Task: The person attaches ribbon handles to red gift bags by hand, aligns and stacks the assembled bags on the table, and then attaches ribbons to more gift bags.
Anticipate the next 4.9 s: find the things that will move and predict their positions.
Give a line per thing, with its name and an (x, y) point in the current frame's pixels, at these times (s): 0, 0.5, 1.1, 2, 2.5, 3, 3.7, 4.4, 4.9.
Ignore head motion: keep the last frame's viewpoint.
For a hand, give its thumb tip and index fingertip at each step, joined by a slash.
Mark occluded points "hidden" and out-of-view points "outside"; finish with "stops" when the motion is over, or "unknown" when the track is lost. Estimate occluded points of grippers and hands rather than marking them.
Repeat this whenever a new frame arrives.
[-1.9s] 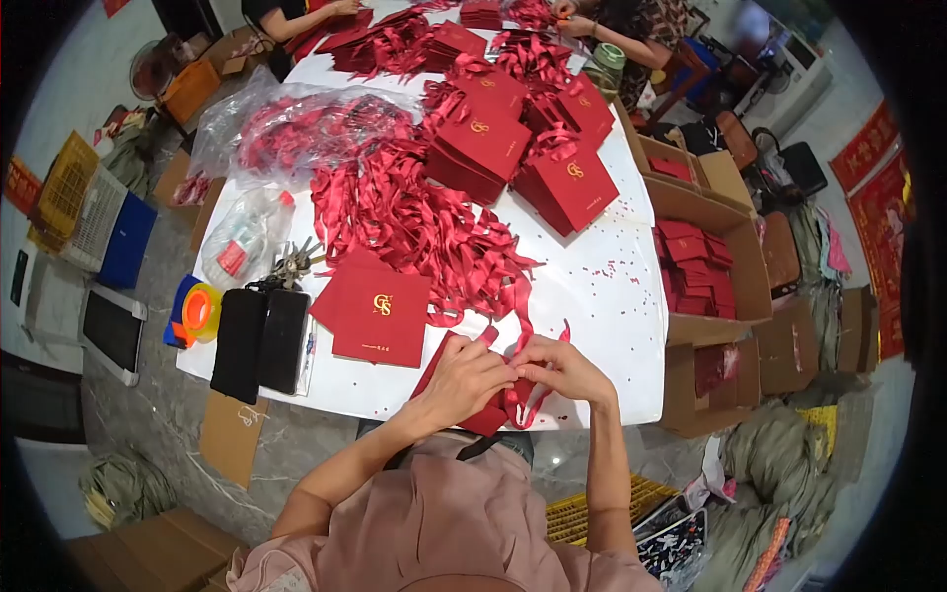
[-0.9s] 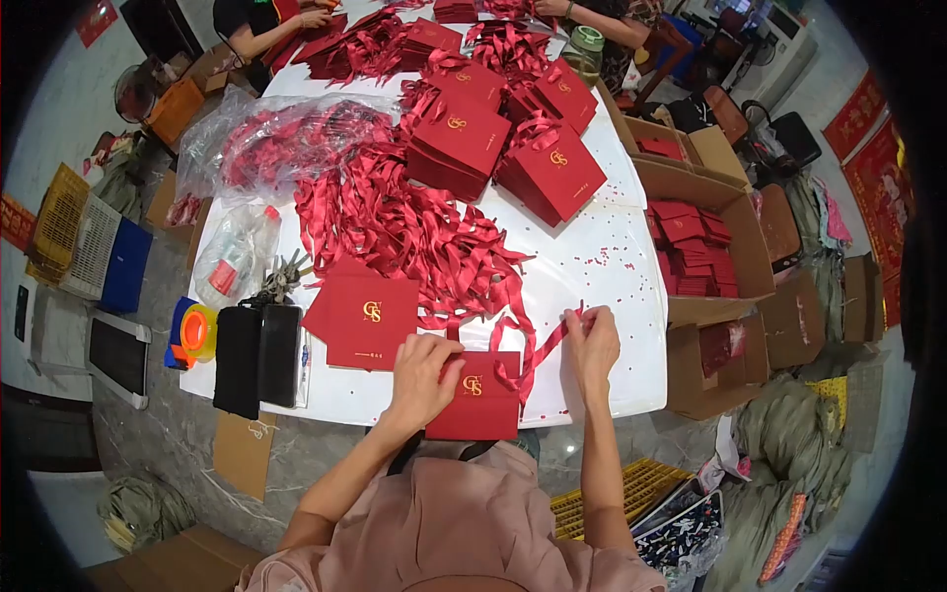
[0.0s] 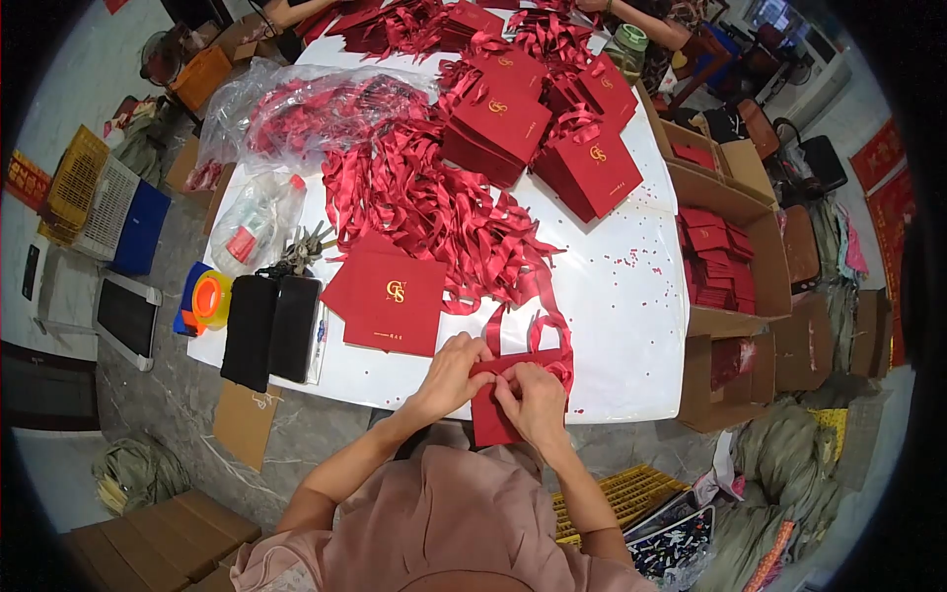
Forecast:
red gift bag with gold logo: (511, 400) (510, 402) (506, 405) (509, 413) (505, 409) (505, 408) (507, 403) (535, 393) (511, 347)
red satin ribbon: (550, 360) (552, 360) (552, 359) (517, 391) (522, 389) (529, 387) (535, 381) (579, 334) (524, 299)
left hand: (489, 376)/(486, 357) (486, 369)/(492, 360) (492, 382)/(498, 372) (502, 388)/(505, 379) (499, 375)/(504, 373) (501, 351)/(497, 340) (524, 345)/(524, 335) (525, 400)/(523, 358) (500, 349)/(491, 304)
right hand: (501, 379)/(511, 380) (503, 381)/(515, 383) (504, 382)/(518, 386) (520, 374)/(518, 370) (507, 362)/(503, 364) (550, 332)/(551, 335) (536, 337)/(533, 335) (607, 300)/(599, 299) (608, 325)/(607, 321)

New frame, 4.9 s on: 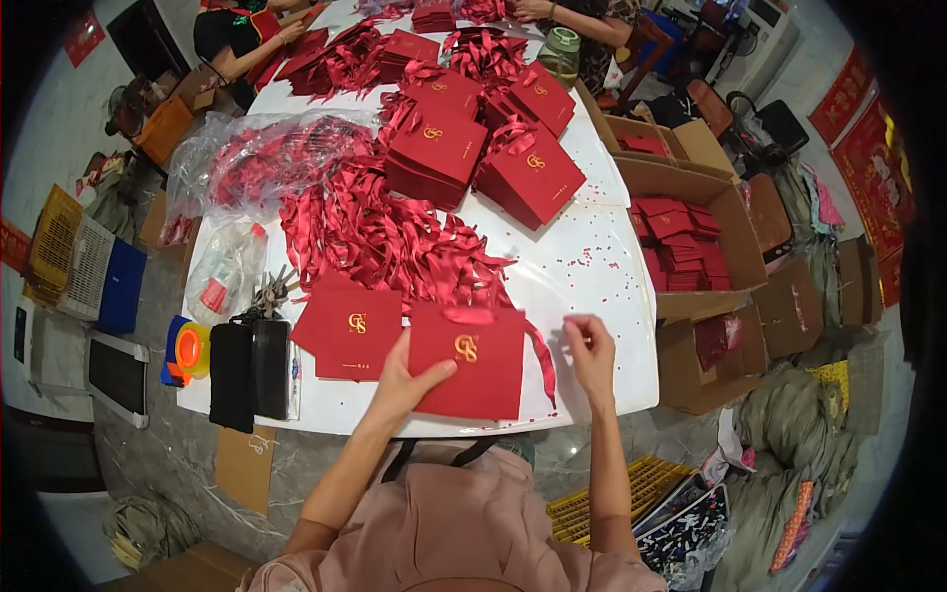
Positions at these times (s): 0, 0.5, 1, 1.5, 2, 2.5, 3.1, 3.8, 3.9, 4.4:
red gift bag with gold logo: (466, 361) (562, 287) (548, 304) stops
red gift bag with gold logo: (357, 333) (357, 333) (357, 333) (396, 371) (457, 404) (460, 407) (459, 410) (455, 404) stops
red satin ribbon: (471, 314) (553, 236) (540, 251) stops
red satin ribbon: (542, 355) (515, 368) (507, 353) (482, 367) (505, 390) (495, 395) (497, 409) (500, 422) (499, 417) (501, 406)
left hand: (456, 365)/(443, 323) (543, 291)/(536, 264) (404, 308)/(402, 275) (397, 350)/(386, 323) (462, 383)/(466, 365) (470, 384)/(480, 367) (467, 388)/(473, 374) (486, 394)/(490, 386) (485, 396)/(488, 388) (469, 372)/(462, 362)
right hand: (565, 327)/(564, 322) (532, 392)/(530, 385) (526, 421)/(513, 414) (507, 428)/(508, 422) (485, 385)/(492, 387) (487, 386)/(498, 391) (494, 372)/(500, 371) (495, 381)/(493, 380) (497, 365)/(495, 366) (538, 366)/(550, 366)

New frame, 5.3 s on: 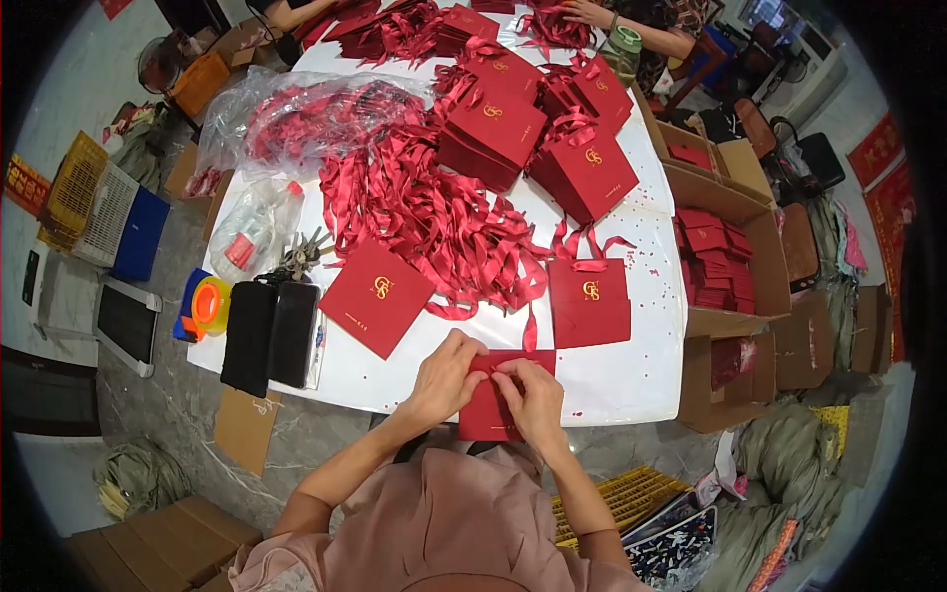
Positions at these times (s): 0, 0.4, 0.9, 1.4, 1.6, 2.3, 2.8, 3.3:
red gift bag with gold logo: (500, 397) (501, 396) (506, 402) (499, 415) (495, 414) (488, 411) (484, 413) (495, 410)
red satin ribbon: (528, 345) (529, 345) (524, 353) (507, 397) (511, 405) (503, 394) (512, 385) (520, 389)
left hand: (480, 374)/(480, 351) (475, 371)/(483, 357) (480, 372)/(486, 364) (493, 381)/(495, 370) (492, 386)/(499, 376) (478, 377)/(482, 368) (499, 351)/(488, 342) (515, 347)/(512, 344)
right hand: (500, 375)/(505, 370) (493, 374)/(500, 371) (491, 373)/(507, 361) (514, 365)/(517, 364) (505, 373)/(506, 378) (514, 342)/(512, 344) (531, 339)/(545, 346) (527, 348)/(524, 348)

